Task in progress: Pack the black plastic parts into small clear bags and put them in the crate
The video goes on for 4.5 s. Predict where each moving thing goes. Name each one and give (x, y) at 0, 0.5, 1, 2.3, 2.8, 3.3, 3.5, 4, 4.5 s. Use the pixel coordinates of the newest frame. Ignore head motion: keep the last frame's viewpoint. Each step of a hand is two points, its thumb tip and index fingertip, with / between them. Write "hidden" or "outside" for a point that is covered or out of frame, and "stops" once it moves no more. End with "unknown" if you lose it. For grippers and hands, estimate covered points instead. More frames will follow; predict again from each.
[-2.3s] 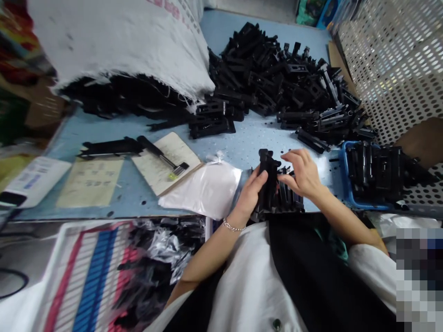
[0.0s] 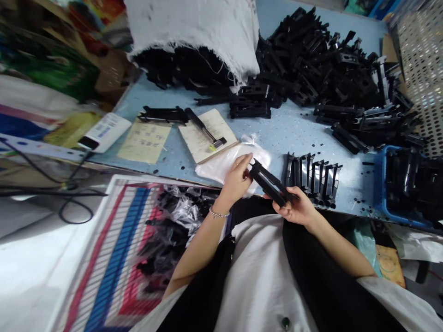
black plastic part: (269, 183) (245, 182) (178, 243) hidden hidden hidden hidden hidden hidden
black plastic part: (292, 172) (292, 172) (285, 175) (273, 186) (207, 189) (170, 200) hidden hidden hidden
black plastic part: (305, 175) (305, 175) (305, 175) (305, 175) (305, 175) (289, 176) (279, 164) (258, 150) (258, 181)
small clear bag: (239, 164) (243, 174) (180, 237) hidden hidden hidden hidden hidden hidden
small clear bag: hidden hidden hidden (238, 165) (205, 186) (173, 202) hidden hidden hidden
left hand: (249, 175)/(254, 155) (248, 209)/(256, 192) (191, 213)/(192, 214) (249, 176)/(258, 159) (225, 208)/(227, 201) (190, 192)/(189, 190) (252, 178)/(251, 177) (239, 169)/(246, 169) (230, 174)/(237, 155)
right hand: (288, 188)/(273, 199) (259, 214)/(255, 193) (290, 186)/(293, 177) (280, 193)/(277, 197) (282, 183)/(272, 176) (302, 165)/(292, 161) (291, 170)/(286, 163) (264, 169)/(263, 170) (272, 192)/(265, 198)

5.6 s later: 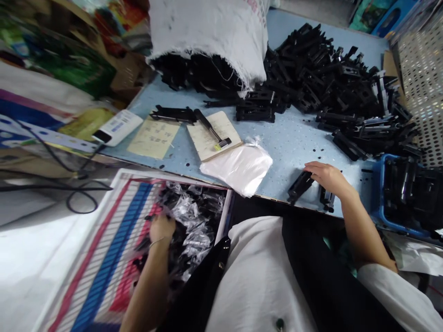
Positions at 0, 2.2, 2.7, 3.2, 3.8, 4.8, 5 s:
black plastic part: (327, 197) (306, 179) (275, 158) (276, 171) (265, 182) hidden hidden
right hand: (311, 174)/(301, 171) (318, 179)/(313, 175) (277, 172)/(273, 174) (276, 186)/(272, 190) (270, 191)/(266, 199) (269, 124)/(263, 110) (267, 122)/(265, 115)

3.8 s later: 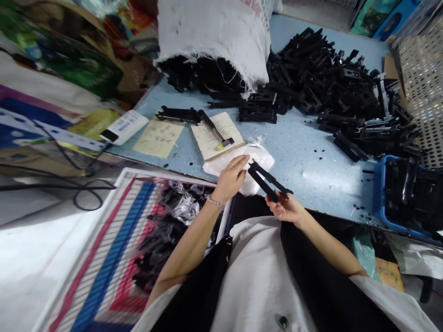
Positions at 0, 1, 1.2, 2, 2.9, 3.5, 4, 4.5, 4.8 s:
black plastic part: (258, 116) (258, 116) (255, 115) (317, 166) (311, 170) (294, 166) (302, 181) (305, 180) (307, 179)
black plastic part: hidden hidden hidden (358, 143) (358, 143) (358, 143) (336, 147) (317, 168) (302, 160)
right hand: (271, 191)/(267, 198) (271, 125)/(266, 112) (269, 123)/(267, 116) (325, 156)/(317, 167) (319, 158)/(319, 167) (310, 168)/(309, 175) (333, 158)/(334, 158) (313, 160)/(313, 161) (304, 173)/(302, 174)

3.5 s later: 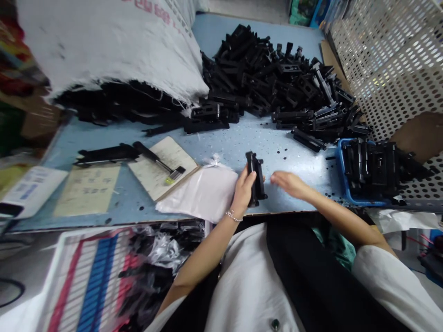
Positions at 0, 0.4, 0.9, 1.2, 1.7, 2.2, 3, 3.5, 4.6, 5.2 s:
black plastic part: (255, 178) (267, 190) stops
black plastic part: (307, 139) (290, 148) (269, 182) (253, 177) (251, 190) (297, 175) stops
black plastic part: hidden hidden (313, 144) (313, 144) (297, 160) (273, 182) (244, 188) (251, 185) (272, 178) (272, 178)
black plastic part: hidden hidden hidden hidden hidden (316, 138) (312, 136) (260, 169) hidden hidden
black plastic part: hidden hidden hidden hidden hidden hidden hidden (290, 117) (290, 117) (259, 167)
left hand: (256, 172)/(254, 163) (272, 177)/(264, 160) (271, 173)/(271, 163) (256, 168)/(257, 161) (247, 180)/(244, 169) (276, 176)/(271, 161) (241, 178)/(237, 169) (269, 169)/(258, 153) unknown
right hand: (273, 173)/(276, 179) (294, 155)/(295, 154) (270, 167)/(274, 166) (264, 185)/(266, 183) (301, 159)/(303, 153) (281, 164)/(281, 168) (311, 134)/(311, 135) (276, 178)/(273, 171) (273, 141)/(271, 139) (271, 173)/(268, 165)

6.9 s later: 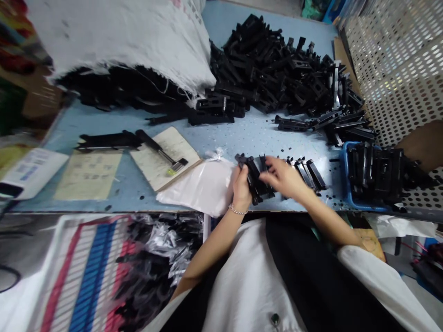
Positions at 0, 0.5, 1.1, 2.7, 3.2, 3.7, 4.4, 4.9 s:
black plastic part: (262, 175) (262, 175) (262, 175) (268, 174) (251, 170) (237, 195) (232, 201) (192, 215)
black plastic part: (254, 177) (236, 179) (224, 174) hidden hidden hidden hidden hidden
small clear bag: hidden hidden hidden (205, 186) (207, 183) (205, 184) (204, 185) (195, 205)
right hand: (263, 172)/(264, 157) (246, 202)/(246, 186) (237, 189)/(233, 186) (271, 185)/(277, 180) (253, 184)/(252, 182) (243, 205)/(245, 207) (241, 207)/(234, 209) (237, 212)/(234, 205)

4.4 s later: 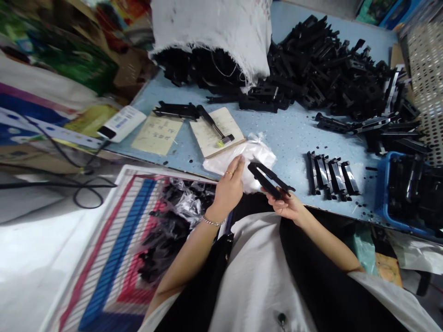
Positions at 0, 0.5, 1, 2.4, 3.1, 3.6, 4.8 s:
black plastic part: (335, 179) (335, 179) (335, 179) (335, 179) (324, 177) (288, 163) (276, 179)
black plastic part: (317, 173) (317, 173) (311, 175) (266, 171) (166, 207) hidden hidden
black plastic part: (269, 181) (238, 182) (161, 221) hidden hidden hidden hidden
small clear bag: (244, 163) (235, 177) (163, 221) hidden hidden hidden hidden
small clear bag: hidden hidden (242, 165) (258, 166) (166, 206) hidden hidden
left hand: (236, 178)/(247, 160) (243, 201)/(245, 188) (173, 202)/(172, 203) (271, 200)/(283, 180) (187, 198)/(185, 195) (258, 167)/(257, 170) (249, 183)/(254, 161)
right hand: (275, 189)/(266, 190) (273, 192)/(269, 186) (316, 182)/(319, 172) (268, 185)/(267, 188) (329, 185)/(331, 178) (286, 174)/(285, 171) (277, 182)/(267, 187)

